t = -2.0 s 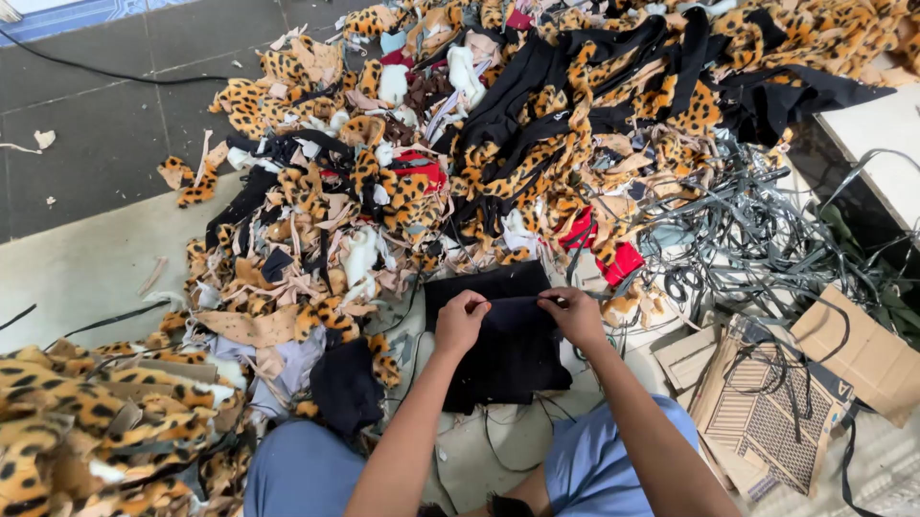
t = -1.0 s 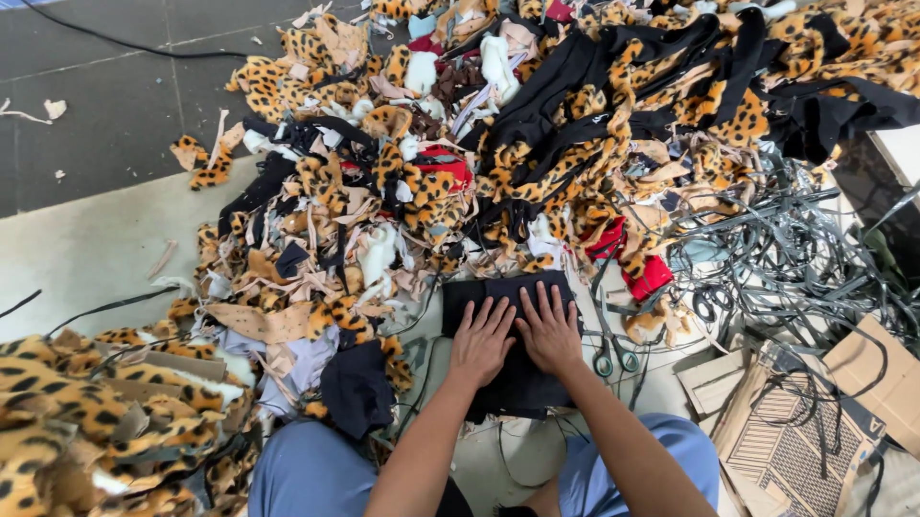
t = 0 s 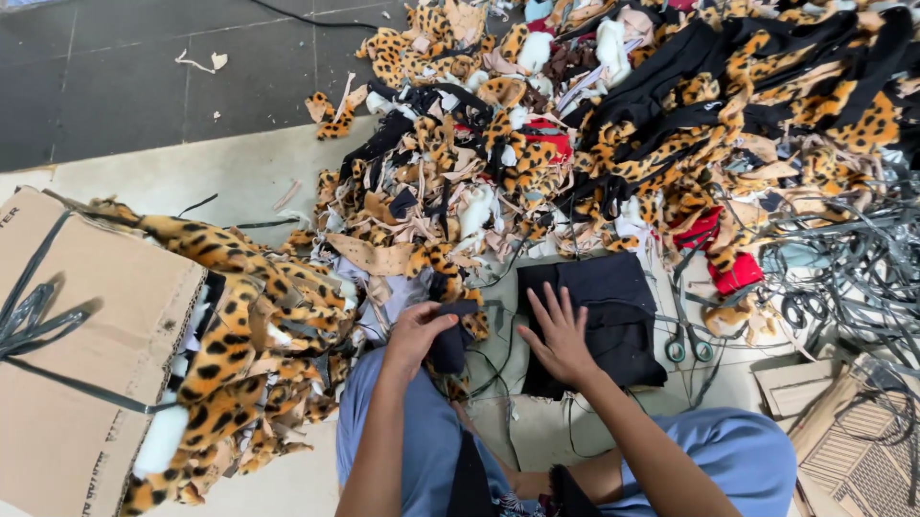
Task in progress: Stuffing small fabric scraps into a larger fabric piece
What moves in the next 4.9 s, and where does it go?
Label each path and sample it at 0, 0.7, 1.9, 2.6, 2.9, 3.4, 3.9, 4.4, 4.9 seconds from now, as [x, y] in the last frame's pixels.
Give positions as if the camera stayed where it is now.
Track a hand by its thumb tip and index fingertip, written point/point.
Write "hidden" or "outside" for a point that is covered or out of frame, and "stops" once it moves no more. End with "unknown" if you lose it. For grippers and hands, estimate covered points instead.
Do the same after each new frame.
dark navy fabric piece: [448, 333] [480, 318] [576, 338] [565, 299] stops
lavender fabric scrap: [394, 299] [394, 299] [394, 299] [394, 299] [394, 299] [394, 299] [394, 299] [401, 282] [432, 275]
left hand: [463, 320]/[456, 312] [466, 287]/[469, 280] [559, 321]/[551, 325] [549, 290]/[538, 277] [535, 285]/[520, 271] [567, 319]/[571, 296] [541, 307]/[544, 297] [402, 286]/[399, 291] [435, 309]/[445, 294]
right hand: [518, 328]/[526, 291] [531, 290]/[525, 307] [607, 331]/[606, 333] [585, 275]/[587, 255] [579, 273]/[588, 250] [580, 303]/[592, 273] [578, 318]/[588, 288] [465, 311]/[464, 296] [442, 283]/[449, 284]

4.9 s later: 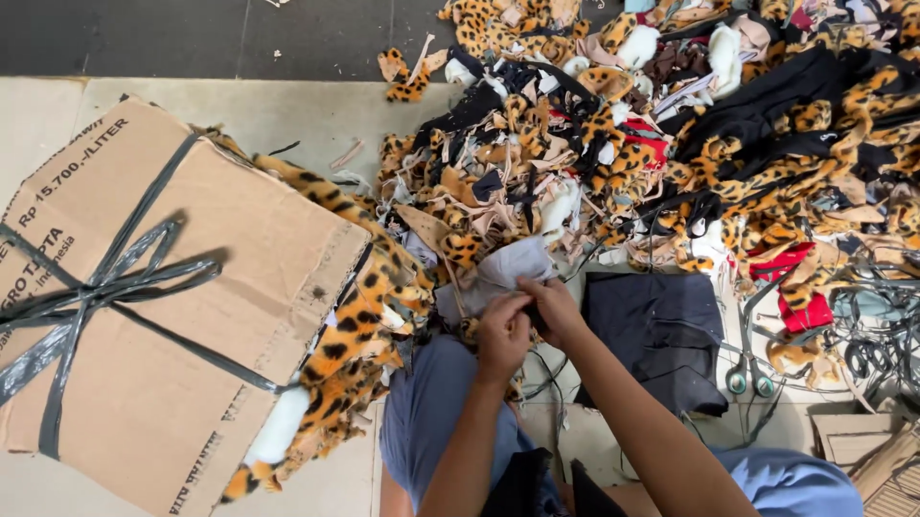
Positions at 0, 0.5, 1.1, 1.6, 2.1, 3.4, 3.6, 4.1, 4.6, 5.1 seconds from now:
lavender fabric scrap: [509, 270] [530, 270] [533, 233] [502, 262] stops
pinkish beige fabric scrap: hidden hidden hidden [499, 311] [502, 313] [531, 328] stops
narrow leopard-print strip: hidden hidden hidden hidden [618, 316] [716, 398] [708, 404] [686, 409] [679, 411] [694, 418]
left hand: [520, 308]/[534, 294] [508, 287]/[516, 266] [518, 230]/[530, 212] [490, 323]/[486, 309] [579, 301]/[572, 303] [631, 383]/[632, 376] [622, 385]/[628, 380] [614, 410]/[620, 407] [613, 402]/[608, 404] [546, 358]/[543, 356]
right hand: [520, 280]/[523, 282] [533, 284]/[525, 285] [578, 316]/[574, 267] [529, 356]/[519, 331] [572, 312]/[572, 293] [714, 386]/[707, 383] [704, 402]/[691, 393] [680, 406]/[676, 397] [671, 414]/[673, 406] [594, 376]/[583, 358]

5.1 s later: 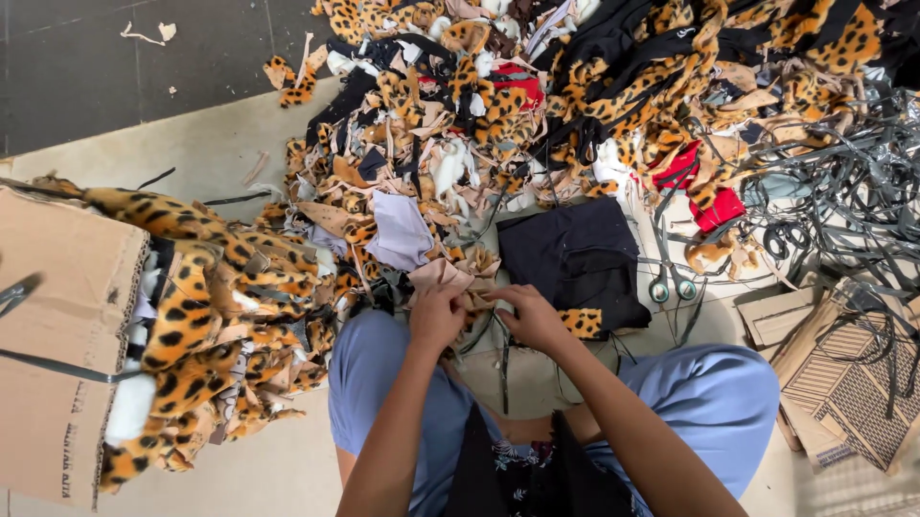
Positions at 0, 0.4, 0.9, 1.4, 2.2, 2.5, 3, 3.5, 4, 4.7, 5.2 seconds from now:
pinkish beige fabric scrap: [438, 277] [438, 277] [438, 277] [438, 277] [438, 277] [438, 277] [438, 277] [438, 277] [438, 277] [438, 277] [466, 289]
small leopard-print scrap: [476, 302] [467, 300] [510, 274] [570, 277] [601, 280] [609, 273] [569, 306] [564, 308] [565, 305] [557, 299] [580, 306]
left hand: [461, 306]/[458, 305] [471, 309]/[461, 301] [512, 271]/[495, 264] [559, 290]/[559, 261] [580, 280]/[566, 270] [605, 316]/[596, 298] [527, 310]/[527, 308] [526, 316]/[522, 304] [559, 316]/[549, 310] [546, 308]/[550, 307] [494, 278]/[484, 284]
right hand: [502, 312]/[489, 298] [483, 319]/[468, 292] [519, 270]/[519, 265] [575, 270]/[571, 272] [585, 285]/[592, 266] [591, 273]/[596, 260] [575, 304]/[584, 293] [584, 305]/[587, 289] [572, 305]/[571, 275] [557, 315]/[557, 289] [513, 297]/[522, 246]

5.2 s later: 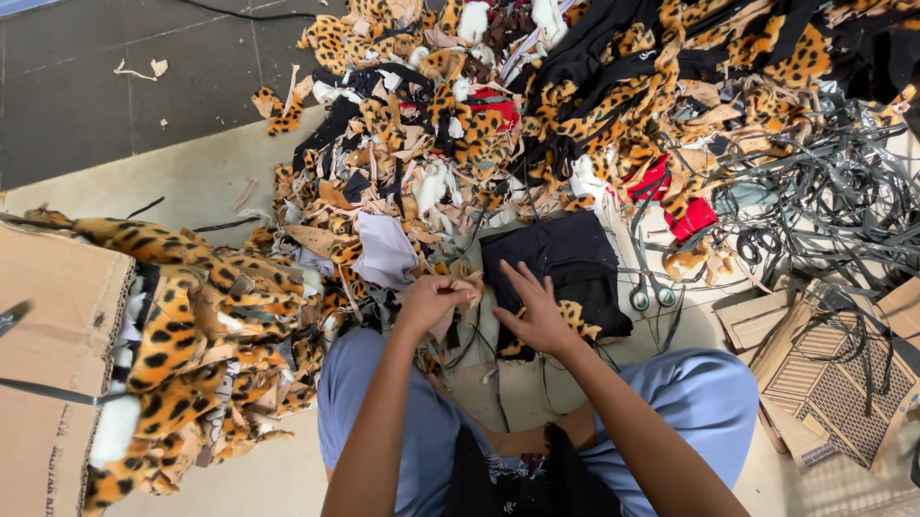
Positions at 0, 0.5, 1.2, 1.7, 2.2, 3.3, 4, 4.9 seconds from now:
pinkish beige fabric scrap: [448, 304] [492, 293] [517, 299] [476, 310] [437, 320] stops
ragged tan leopard-print scrap: [464, 289] [520, 271] [565, 256] [565, 265] [571, 276] [579, 277] [592, 287] [555, 293]
left hand: [475, 293]/[465, 299] [492, 240]/[503, 248] [520, 292]/[519, 285] [499, 285]/[474, 239] [551, 291]/[552, 287] [558, 292]/[562, 288] [583, 276]/[581, 278] [483, 299]/[482, 286]
right hand: [494, 311]/[500, 261] [512, 285]/[512, 280] [583, 257]/[579, 254] [587, 269]/[569, 260] [585, 286]/[585, 255] [583, 305]/[578, 301] [584, 296]/[591, 295] [572, 306]/[570, 288]

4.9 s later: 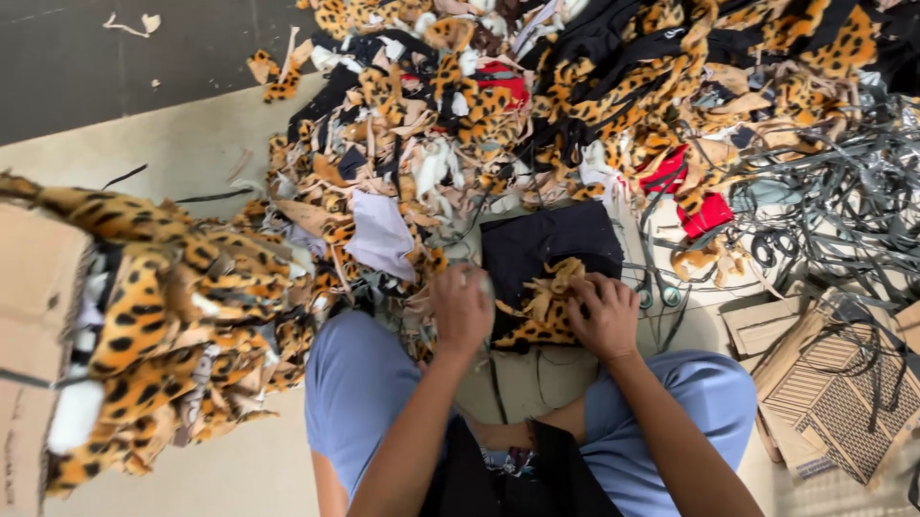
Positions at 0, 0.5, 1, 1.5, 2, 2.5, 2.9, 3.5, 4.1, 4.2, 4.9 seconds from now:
long leopard-print scrap: [427, 263] [427, 262] [440, 251] [470, 320] [544, 289] [561, 266] [557, 258] [558, 246] [566, 257] [561, 258] [572, 246]
left hand: [480, 288]/[480, 274] [445, 269]/[439, 271] [438, 265]/[434, 274] [476, 291]/[483, 275] [526, 306]/[515, 298] [522, 273]/[516, 265] [513, 265]/[511, 257] [511, 255]/[510, 249] [509, 273]/[521, 273] [507, 274]/[515, 276] [518, 269]/[518, 262]
right hand: [573, 301]/[572, 281] [522, 293]/[523, 271] [516, 290]/[515, 266] [475, 276]/[474, 286] [557, 282]/[573, 272] [592, 268]/[586, 252] [593, 262]/[590, 246] [597, 245]/[599, 229] [609, 263]/[602, 253] [614, 270]/[610, 257] [600, 257]/[610, 246]

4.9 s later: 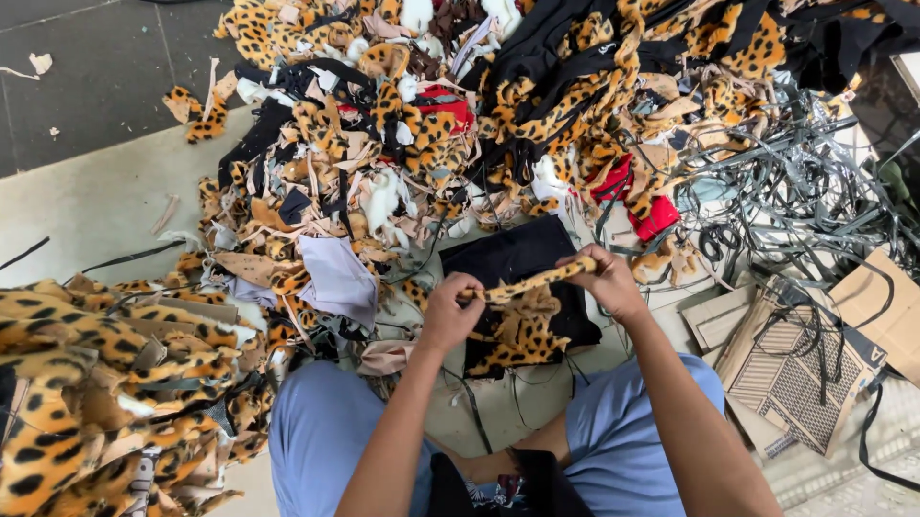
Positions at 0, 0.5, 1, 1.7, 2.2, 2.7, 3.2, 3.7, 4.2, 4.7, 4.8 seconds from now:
lavender fabric scrap: [338, 279] [338, 279] [338, 279] [364, 306] [358, 312] stops
long leopard-print scrap: [535, 280] [520, 292] [508, 296] [508, 296] [508, 296] hidden hidden hidden hidden hidden hidden
wide leopard-print scrap: hidden hidden hidden [293, 284] [371, 281] [497, 306] [518, 285] [513, 273] [489, 281] stops
left hand: [482, 299]/[482, 292] [472, 296]/[472, 293] [474, 298]/[467, 299] [315, 288]/[294, 277] [351, 285]/[347, 273] [478, 294]/[476, 292] [481, 285]/[479, 280] [472, 283]/[475, 278] [500, 301]/[503, 289] [381, 234]/[374, 226] [380, 226]/[347, 200]
right hand: [562, 277]/[570, 265] [558, 281]/[575, 259] [494, 311]/[492, 280] [384, 321]/[355, 297] [373, 262]/[357, 204] [513, 300]/[509, 300] [545, 275]/[548, 262] [547, 260]/[551, 251] [519, 282]/[514, 259] [498, 282]/[495, 253] [486, 287]/[479, 260]

